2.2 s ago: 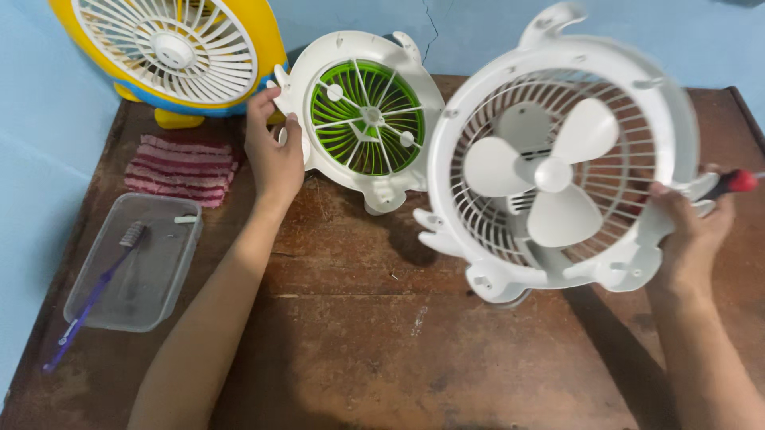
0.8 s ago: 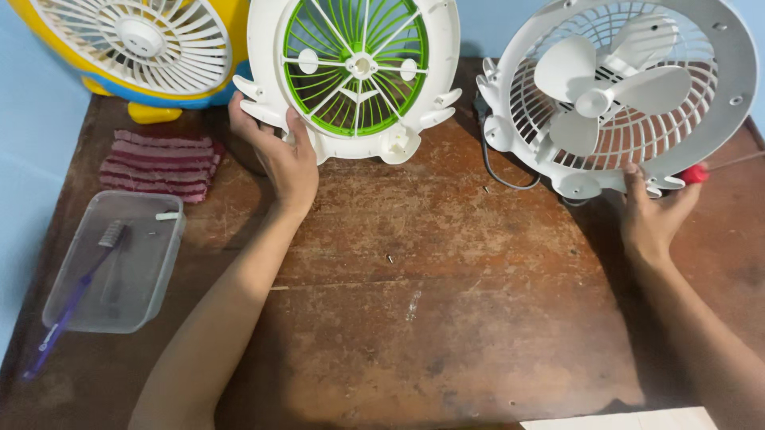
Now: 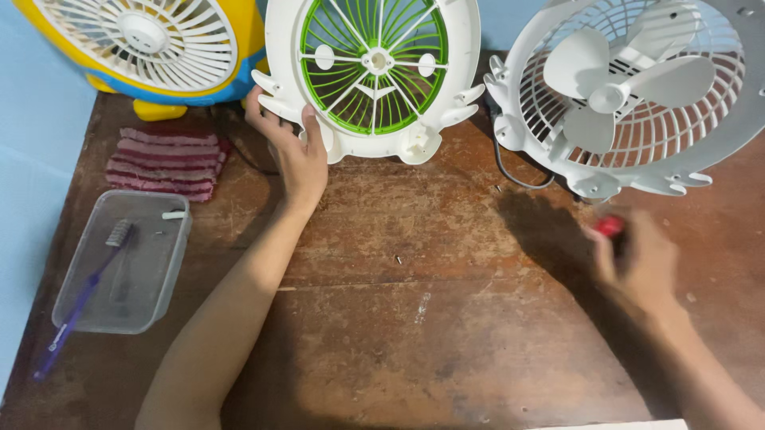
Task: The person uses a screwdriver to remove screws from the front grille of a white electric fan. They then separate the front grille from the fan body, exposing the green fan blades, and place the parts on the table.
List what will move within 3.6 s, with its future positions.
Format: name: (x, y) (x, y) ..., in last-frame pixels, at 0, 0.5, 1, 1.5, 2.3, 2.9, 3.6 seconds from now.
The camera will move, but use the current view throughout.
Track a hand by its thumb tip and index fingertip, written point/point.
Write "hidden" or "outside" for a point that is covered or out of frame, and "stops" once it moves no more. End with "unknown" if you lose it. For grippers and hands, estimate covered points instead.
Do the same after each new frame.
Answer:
white and green front grille: (379, 61) (385, 72) (397, 94) (398, 108) (404, 113) (385, 102) (349, 106)
red and black screwdriver: (607, 226) (537, 181) (552, 189) stops
small metal screw: (398, 259) (398, 259) (398, 259) (394, 262) (330, 239) (121, 233) (136, 230)
small metal screw: (500, 188) (493, 193) (486, 199) hidden hidden hidden (144, 225)
left hand: (309, 112)/(258, 83) (320, 119)/(275, 86) (328, 126)/(294, 96) (329, 126)/(302, 102) (327, 120)/(309, 99) (325, 115)/(287, 91) (311, 237)/(273, 208)
right hand: (608, 231)/(627, 218) (524, 197)/(534, 168) (493, 207)/(488, 194) (407, 270)/(401, 255) (338, 242)/(321, 236) (100, 231)/(72, 228) (78, 232)/(46, 236)

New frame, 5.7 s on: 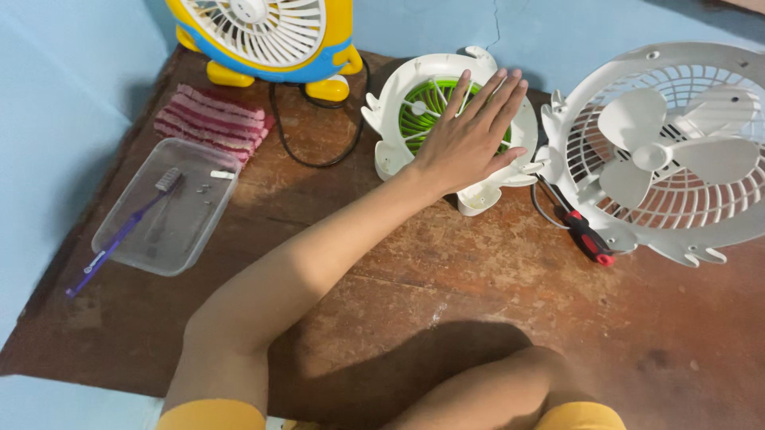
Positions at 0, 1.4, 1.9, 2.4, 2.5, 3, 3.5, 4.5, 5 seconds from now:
white and green front grille: (449, 123) (465, 123) (468, 121) (468, 121) (469, 120) (470, 128) (504, 149) (444, 188) (473, 194)
left hand: (522, 153)/(517, 86) (550, 172)/(554, 108) (497, 205)/(488, 128) (427, 192)/(456, 166) (428, 190)/(453, 165) (419, 200)/(452, 177) (410, 199)/(416, 177) (415, 240)/(414, 186) (452, 270)/(454, 222)
right hand: outside (489, 269)/(494, 231) (532, 219)/(567, 172) (520, 213)/(553, 161) (519, 214)/(553, 163) (538, 209)/(588, 156) (555, 191)/(597, 147) (502, 173)/(503, 145) (554, 199)/(563, 175)

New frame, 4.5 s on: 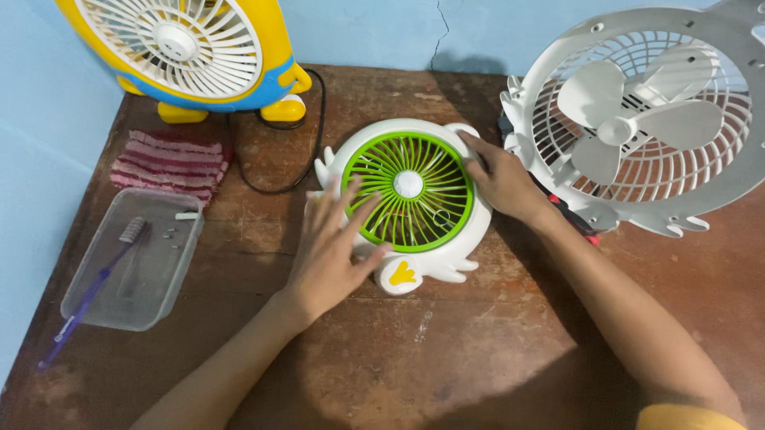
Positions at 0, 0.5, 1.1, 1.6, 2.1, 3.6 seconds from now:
white and green front grille: (408, 191) (434, 194) (442, 186) (442, 186) (442, 186) (449, 195)
white fan body with blades: (628, 127) (628, 127) (637, 126) (677, 117) (661, 122) (661, 122)
left hand: (387, 248)/(376, 194) (429, 272)/(424, 223) (452, 253)/(456, 196) (450, 258)/(457, 205) (453, 258)/(458, 204) (462, 243)/(437, 164)
right hand: (469, 164)/(465, 134) (521, 183)/(524, 157) (711, 163)/(753, 149) (742, 175)/outside (722, 163)/outside (452, 212)/(457, 149)

